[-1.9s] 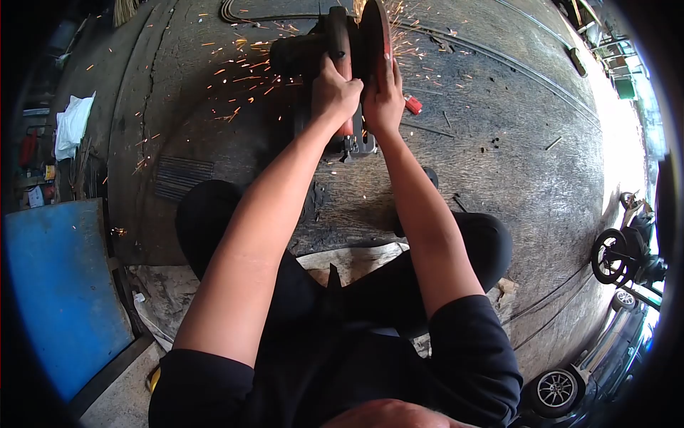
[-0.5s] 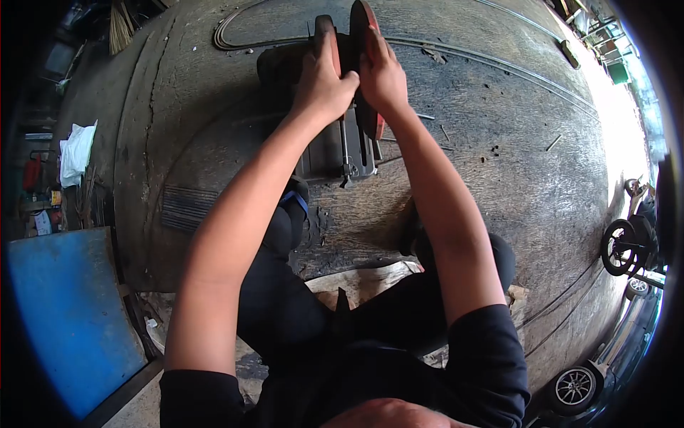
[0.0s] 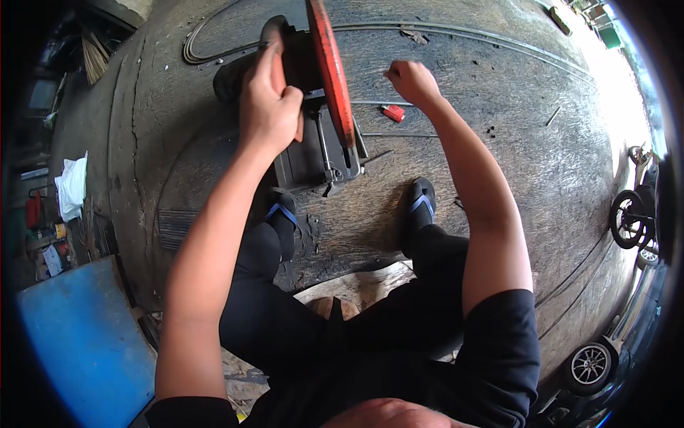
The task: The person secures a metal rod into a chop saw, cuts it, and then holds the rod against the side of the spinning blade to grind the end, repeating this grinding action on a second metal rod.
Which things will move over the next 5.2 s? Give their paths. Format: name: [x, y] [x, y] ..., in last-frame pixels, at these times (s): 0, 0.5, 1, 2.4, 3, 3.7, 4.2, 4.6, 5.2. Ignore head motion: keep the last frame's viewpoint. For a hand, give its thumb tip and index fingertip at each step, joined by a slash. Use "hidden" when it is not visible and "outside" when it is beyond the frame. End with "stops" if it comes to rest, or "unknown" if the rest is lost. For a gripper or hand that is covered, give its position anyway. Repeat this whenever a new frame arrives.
orange chop saw: [308, 83] [330, 67] [339, 64] [323, 62] [323, 62] [333, 75] [340, 76] [342, 78] [345, 80]
straight metal rod: [376, 104] [387, 92] [391, 93] [435, 76] [434, 82] [396, 124] [403, 138] [398, 149] [395, 156]
left hand: [290, 86]/[278, 46] [289, 96]/[280, 55] [286, 96]/[281, 52] [393, 105]/[380, 94] [392, 109]/[384, 109] [291, 71]/[263, 38] [295, 69]/[281, 57] stops
right hand: [387, 74]/[392, 75] [392, 107]/[389, 103] [387, 105]/[385, 105] [397, 110]/[383, 101] [399, 81]/[392, 78] [375, 139]/[371, 136] [384, 136]/[378, 146] [379, 145]/[374, 155] [373, 150]/[369, 165]

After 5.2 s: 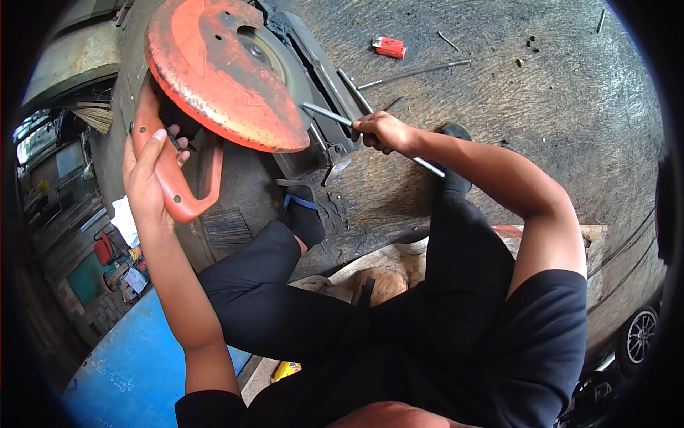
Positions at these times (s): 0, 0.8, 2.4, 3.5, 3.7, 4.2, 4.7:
right hand: [354, 123]/[355, 142] [352, 126]/[357, 142] [351, 126]/[357, 138] [357, 121]/[360, 120] [356, 122]/[359, 122] [352, 125]/[354, 123] [351, 129]/[352, 127]

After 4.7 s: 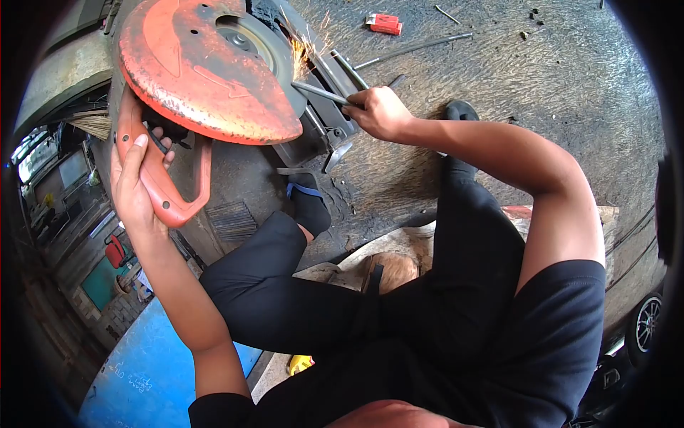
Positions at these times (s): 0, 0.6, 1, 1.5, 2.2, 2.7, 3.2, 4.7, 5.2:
straight metal rod: [368, 111] [368, 115] [368, 118] [374, 112] [372, 116] [370, 121] [370, 122] [367, 130] [365, 132]
right hand: [347, 112]/[348, 109] [345, 114]/[347, 112] [344, 116]/[349, 116] [350, 95]/[351, 112] [346, 97]/[348, 119] [341, 105]/[346, 128] [341, 110]/[348, 127] [339, 123]/[351, 125] [339, 130]/[348, 124]

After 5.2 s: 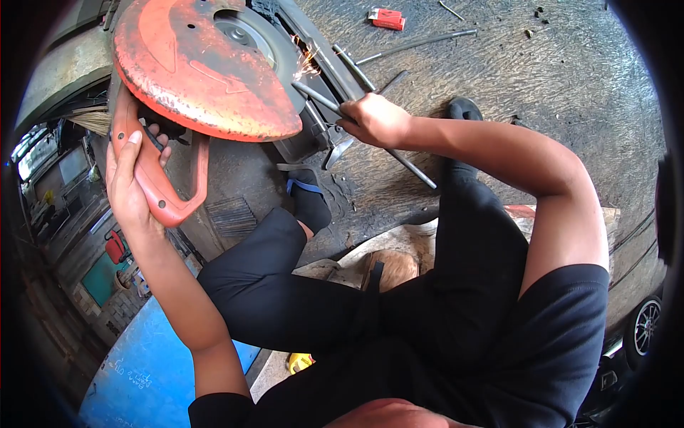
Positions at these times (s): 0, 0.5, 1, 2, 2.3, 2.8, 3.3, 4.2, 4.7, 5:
straight metal rod: [367, 128] [380, 100] [376, 102] [371, 100] [371, 98] [377, 76] [383, 18] [356, 42] stops
right hand: [341, 126]/[349, 120] [356, 80]/[356, 106] [350, 86]/[358, 109] [345, 100]/[354, 101] [345, 99]/[355, 97] [352, 82]/[362, 80] [351, 34]/[365, 30] [338, 54]/[352, 48] [331, 56]/[349, 48] [330, 56]/[350, 46]

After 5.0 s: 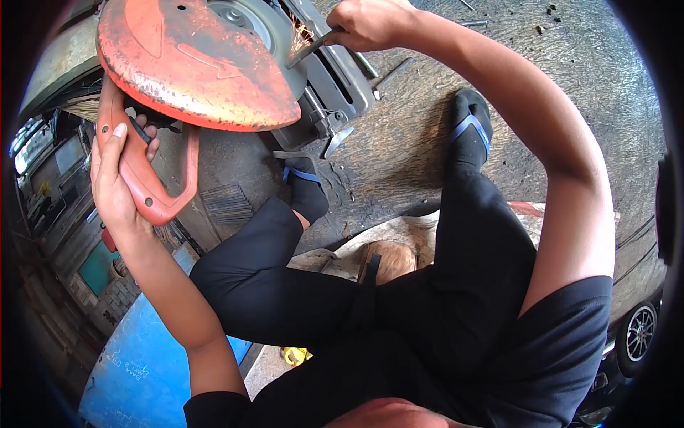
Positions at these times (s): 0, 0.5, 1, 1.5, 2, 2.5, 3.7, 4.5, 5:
orange chop saw: [200, 77] [199, 76] [192, 82] [193, 85] [196, 84] [197, 80] [200, 79] [195, 80] [175, 89]
straight metal rod: [361, 24] [391, 32] [415, 37] [397, 38] [388, 42] [377, 21] [359, 20] [389, 37] [383, 39]
right hand: [332, 39]/[354, 30] [354, 48]/[369, 44] [385, 23]/[412, 56] [369, 25]/[389, 57] [344, 47]/[378, 57] [328, 45]/[343, 36] [326, 41]/[345, 26] [357, 45]/[383, 51] [361, 20]/[382, 59]

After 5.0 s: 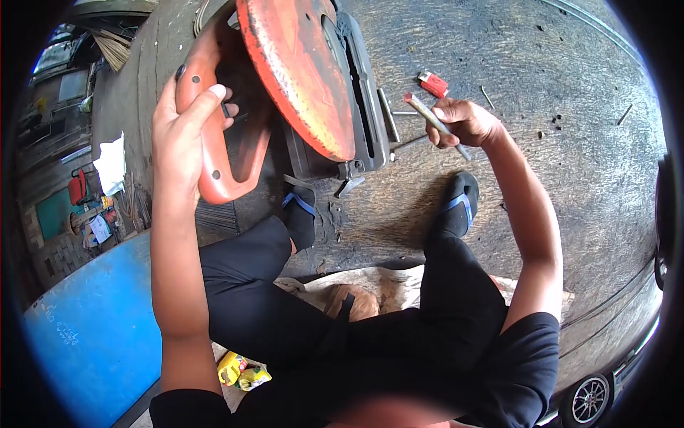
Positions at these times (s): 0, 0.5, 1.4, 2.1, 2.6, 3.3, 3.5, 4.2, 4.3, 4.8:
straight metal rod: [440, 126] [445, 109] [462, 107] [413, 120] [405, 152] [400, 157] stops
right hand: [433, 107]/[433, 139] [444, 80]/[437, 66] [424, 88]/[426, 93] [410, 114]/[402, 121] [395, 128]/[388, 146] [384, 134]/[384, 159] [381, 133]/[381, 155] [378, 136]/[381, 152] stops

